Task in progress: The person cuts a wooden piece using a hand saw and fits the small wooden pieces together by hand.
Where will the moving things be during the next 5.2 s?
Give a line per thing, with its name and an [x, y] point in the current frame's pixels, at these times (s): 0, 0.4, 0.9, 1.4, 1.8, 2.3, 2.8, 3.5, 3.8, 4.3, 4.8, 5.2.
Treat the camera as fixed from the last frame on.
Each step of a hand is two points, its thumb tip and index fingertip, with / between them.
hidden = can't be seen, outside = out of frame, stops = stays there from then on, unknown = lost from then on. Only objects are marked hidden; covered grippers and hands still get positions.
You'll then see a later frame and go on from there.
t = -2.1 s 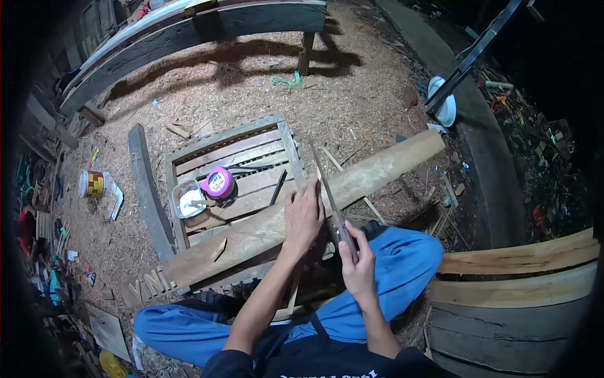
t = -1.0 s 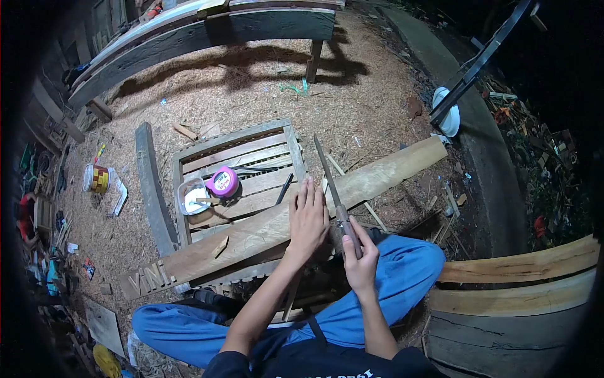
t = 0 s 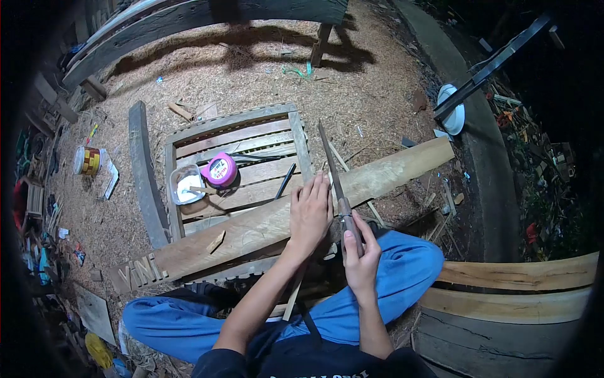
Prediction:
hand saw with brown handle: [340, 194] [340, 196] [343, 211] [338, 193] [343, 210] [341, 201] [345, 215] [345, 214] [344, 211] [341, 202] [344, 208] [347, 217]
right hand: [346, 233]/[352, 217] [345, 236]/[349, 221] [348, 252]/[353, 234] [343, 230]/[351, 212] [349, 245]/[354, 227] [347, 231]/[351, 217] [355, 257]/[357, 240] [355, 253]/[357, 237] [353, 251]/[361, 231] [349, 235]/[353, 219] [352, 248]/[355, 233] [357, 256]/[359, 241]

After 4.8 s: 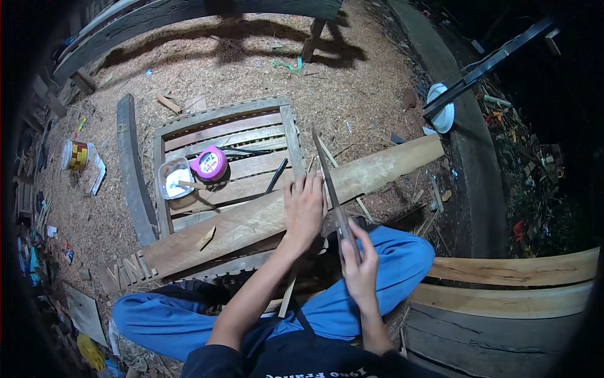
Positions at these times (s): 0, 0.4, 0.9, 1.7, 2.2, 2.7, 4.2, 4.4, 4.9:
hand saw with brown handle: [336, 203] [339, 212] [331, 181] [336, 192] [340, 211] [330, 176] [334, 184] [339, 206] [332, 182]
right hand: [345, 243]/[347, 228] [349, 251]/[351, 236] [342, 214]/[342, 201] [346, 225]/[347, 210] [352, 250]/[353, 234] [338, 212]/[341, 198] [344, 217]/[344, 204] [351, 248]/[352, 232] [345, 220]/[346, 206]

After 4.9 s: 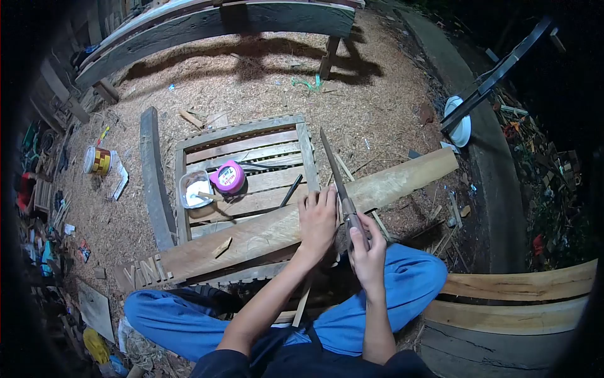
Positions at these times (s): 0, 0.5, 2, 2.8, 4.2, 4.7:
hand saw with brown handle: [343, 197] [348, 217] [350, 229] [351, 203] [349, 214] [344, 201]
right hand: [354, 234]/[357, 220] [355, 255]/[362, 238] [351, 255]/[360, 236] [361, 243]/[365, 227] [357, 250]/[359, 235] [353, 235]/[357, 221]

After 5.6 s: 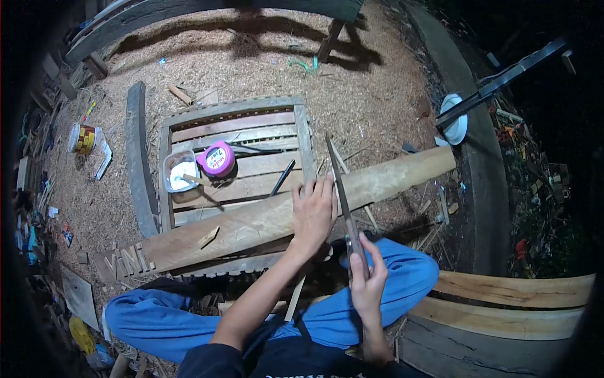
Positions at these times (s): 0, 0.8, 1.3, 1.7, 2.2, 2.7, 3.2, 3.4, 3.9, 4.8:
hand saw with brown handle: [345, 210] [345, 203] [342, 191] [344, 196] [348, 206] [344, 187] [348, 209] [346, 194] [346, 196] [350, 209]
right hand: [352, 254]/[358, 237] [355, 243]/[359, 225] [348, 236]/[354, 220] [349, 239]/[355, 222] [355, 246]/[359, 231] [350, 224]/[354, 210] [358, 246]/[361, 231] [355, 233]/[357, 218] [353, 232]/[357, 217] [356, 252]/[359, 236]

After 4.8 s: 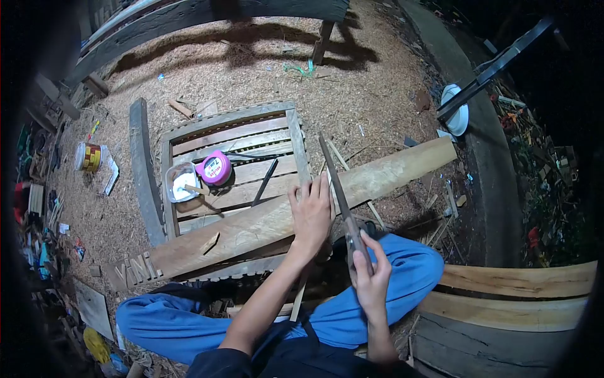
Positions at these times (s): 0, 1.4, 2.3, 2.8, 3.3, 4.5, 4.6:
hand saw with brown handle: [344, 208] [344, 208] [340, 191] [342, 205] [341, 200] [341, 197] [343, 206]
right hand: [353, 250]/[356, 234] [352, 247]/[355, 232] [348, 222]/[352, 208] [350, 244]/[357, 226] [349, 236]/[352, 221] [351, 238]/[354, 223] [352, 239]/[355, 225]

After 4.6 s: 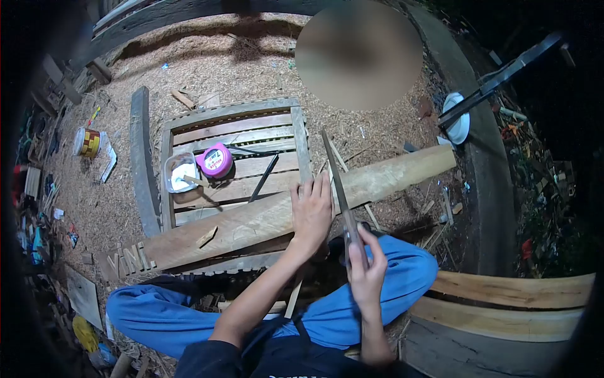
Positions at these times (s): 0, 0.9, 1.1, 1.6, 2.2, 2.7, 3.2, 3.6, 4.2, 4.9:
hand saw with brown handle: [343, 206] [342, 191] [344, 206] [342, 197] [343, 203] [342, 210] [335, 187] [337, 198] stops
right hand: [351, 239]/[355, 225] [351, 229]/[354, 217] [355, 247]/[359, 232] [354, 237]/[357, 222] [356, 247]/[359, 228] [353, 255]/[356, 236] [342, 223]/[346, 209] [345, 232]/[348, 217] [343, 227]/[348, 211] [345, 230]/[346, 217]

